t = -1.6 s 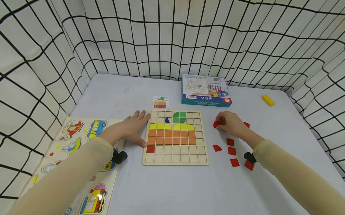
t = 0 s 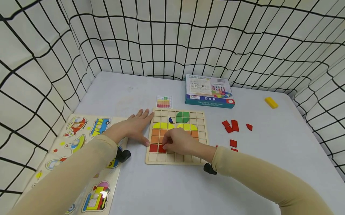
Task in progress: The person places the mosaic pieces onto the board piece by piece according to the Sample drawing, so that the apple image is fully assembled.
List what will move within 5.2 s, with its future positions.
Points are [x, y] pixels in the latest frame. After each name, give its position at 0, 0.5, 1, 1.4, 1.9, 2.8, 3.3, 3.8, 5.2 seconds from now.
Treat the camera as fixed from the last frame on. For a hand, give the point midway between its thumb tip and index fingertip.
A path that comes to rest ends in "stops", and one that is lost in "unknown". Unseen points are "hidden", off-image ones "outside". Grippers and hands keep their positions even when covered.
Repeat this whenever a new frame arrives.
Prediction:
red square tile: [226, 124] [226, 124] [226, 124] [226, 124] [226, 124] [218, 122] [184, 141] [171, 149] [171, 149]
right hand: [156, 147] [156, 147] [170, 138] [206, 119] [218, 122] [212, 122] [179, 138] [165, 147] [219, 120]

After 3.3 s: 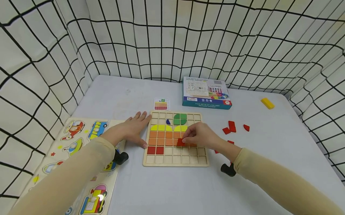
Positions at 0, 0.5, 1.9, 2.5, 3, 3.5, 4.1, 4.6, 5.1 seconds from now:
red square tile: [181, 142] [169, 150] stops
red square tile: [231, 124] [231, 124] hidden [231, 123] [231, 122] [195, 140] [177, 150] stops
right hand: [176, 140] [163, 148] [217, 121] [224, 123] [225, 123] [190, 139] [171, 149] [171, 149] [202, 130]

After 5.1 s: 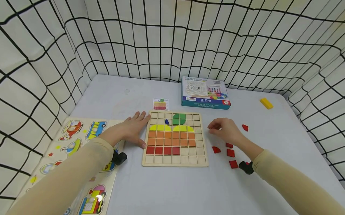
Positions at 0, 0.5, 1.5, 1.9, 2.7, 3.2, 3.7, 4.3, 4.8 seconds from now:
red square tile: [232, 129] [232, 129] [220, 130] [189, 149] [184, 150] stops
red square tile: [225, 130] [225, 130] [225, 130] [225, 130] [225, 130] [225, 130] [225, 130] [227, 131] [206, 137]
right hand: [201, 130] [226, 126] [214, 130] [185, 146] [178, 150] [198, 137] [219, 128] [220, 130] [201, 136]

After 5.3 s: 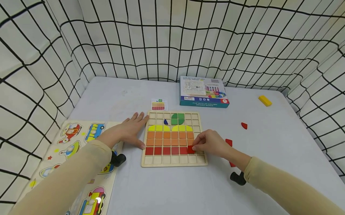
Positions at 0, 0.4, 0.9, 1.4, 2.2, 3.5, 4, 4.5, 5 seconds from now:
red quarter-circle tile: [215, 149] [215, 149] [215, 149] [215, 149] [215, 147] [215, 145] [192, 141] [167, 148] [150, 160]
right hand: [186, 147] [186, 148] [190, 146] [214, 143] [207, 148] [204, 146] [183, 141] [159, 146] [144, 159]

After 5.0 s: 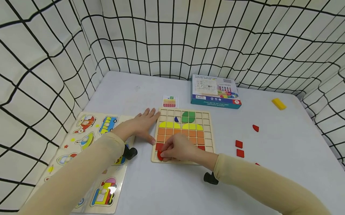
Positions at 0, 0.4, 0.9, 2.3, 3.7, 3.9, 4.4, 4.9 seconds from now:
red square tile: [239, 144] [239, 144] [239, 144] [239, 144] [185, 146] [175, 151] [167, 156] [167, 156]
right hand: [154, 154] [153, 154] [153, 158] [231, 141] [179, 144] [169, 148] [162, 153] [162, 153]

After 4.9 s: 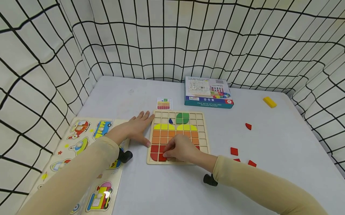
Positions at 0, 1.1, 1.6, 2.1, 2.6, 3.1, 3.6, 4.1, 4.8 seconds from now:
red square tile: [234, 152] [234, 152] [234, 152] [234, 152] [232, 150] [204, 146] [177, 155] [171, 158] [171, 158]
right hand: [157, 154] [190, 140] [220, 141] [227, 151] [225, 149] [198, 145] [172, 153] [167, 157] [169, 155]

